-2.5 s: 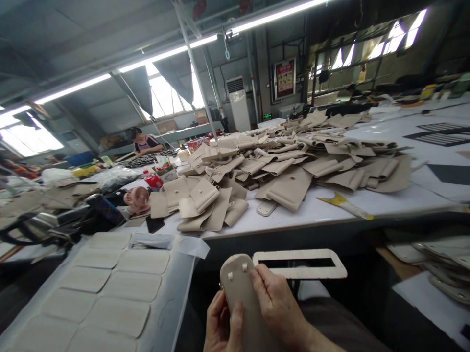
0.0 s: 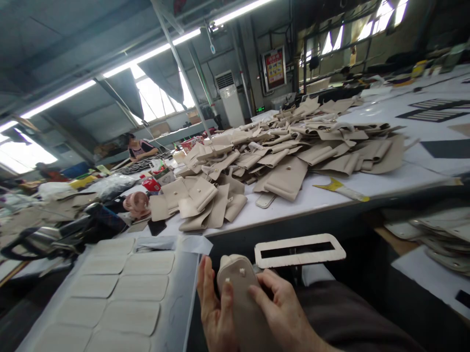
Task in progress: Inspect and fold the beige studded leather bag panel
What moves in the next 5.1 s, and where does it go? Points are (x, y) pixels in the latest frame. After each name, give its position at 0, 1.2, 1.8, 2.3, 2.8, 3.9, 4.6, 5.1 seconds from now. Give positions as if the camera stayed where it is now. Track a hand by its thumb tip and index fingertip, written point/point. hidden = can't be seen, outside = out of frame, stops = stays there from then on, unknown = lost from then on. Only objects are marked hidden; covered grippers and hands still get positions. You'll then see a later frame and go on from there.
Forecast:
beige leather bag with studded panel: (244, 308) (250, 310) (258, 315) (266, 319) (254, 319) stops
left hand: (225, 280)/(212, 261) (233, 275)/(247, 268) unknown
right hand: (249, 283)/(248, 296) (263, 303)/(247, 301) unknown

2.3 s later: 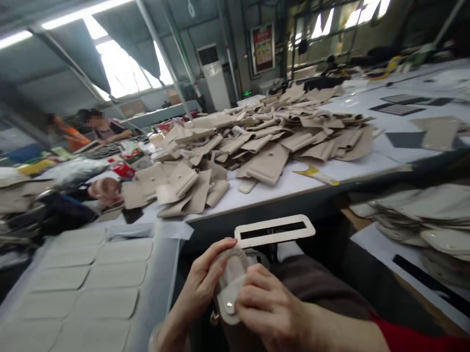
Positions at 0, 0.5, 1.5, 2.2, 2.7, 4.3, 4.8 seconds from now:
beige leather bag with studded panel: (235, 293) (224, 294) (228, 295) (229, 295) (228, 297) (226, 306) (228, 313)
left hand: (224, 259)/(233, 246) (222, 267)/(227, 246) (209, 264)/(211, 245) (209, 265)/(205, 248) (210, 261)/(205, 254) (188, 263)/(183, 265) (192, 322)/(187, 303)
right hand: (242, 316)/(240, 322) (241, 318)/(232, 321) outside (238, 298)/(241, 282) (235, 298)/(240, 287) (250, 317)/(243, 294) (272, 285)/(268, 284)

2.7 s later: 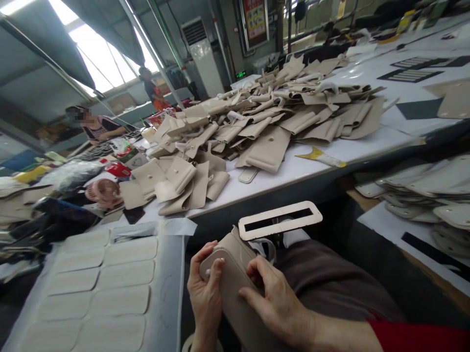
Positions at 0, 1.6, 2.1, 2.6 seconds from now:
beige leather bag with studded panel: (238, 293) (237, 299) (240, 308) (255, 318)
left hand: (217, 258)/(211, 251) (194, 261)/(190, 262) (204, 320)/(197, 299) (244, 324)/(241, 300)
right hand: (246, 293)/(250, 283) (263, 309)/(254, 285) (283, 277)/(279, 275) (260, 294)/(262, 272)

